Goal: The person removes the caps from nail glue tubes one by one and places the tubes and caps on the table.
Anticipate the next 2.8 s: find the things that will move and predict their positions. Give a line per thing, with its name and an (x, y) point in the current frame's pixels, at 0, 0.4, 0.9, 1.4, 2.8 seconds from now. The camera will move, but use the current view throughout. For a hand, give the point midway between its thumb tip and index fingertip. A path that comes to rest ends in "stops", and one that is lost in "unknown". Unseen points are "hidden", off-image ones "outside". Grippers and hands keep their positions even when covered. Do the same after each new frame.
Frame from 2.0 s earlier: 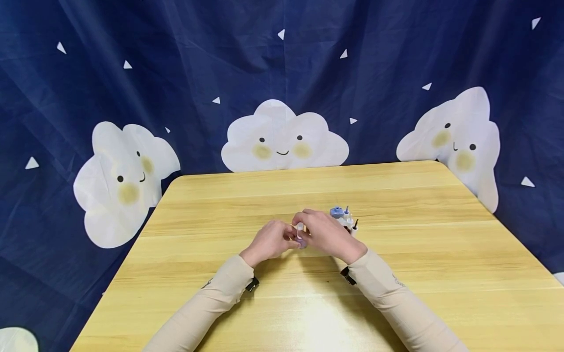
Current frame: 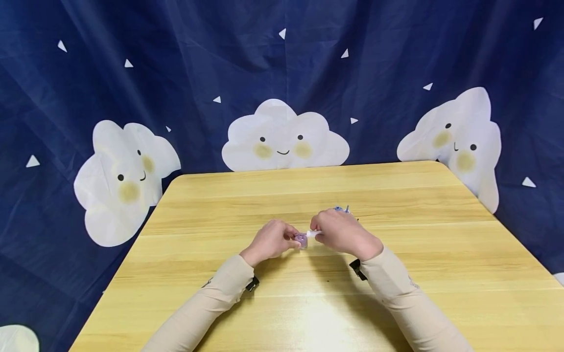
purple nail glue bottle: (301, 241) (302, 241) (307, 243) (322, 246) hidden
white cap with brush: (312, 234) (318, 229) (339, 227) (357, 232) hidden
left hand: (299, 244) (300, 244) (306, 246) (320, 249) unknown
right hand: (316, 238) (321, 233) (338, 231) (355, 236) unknown

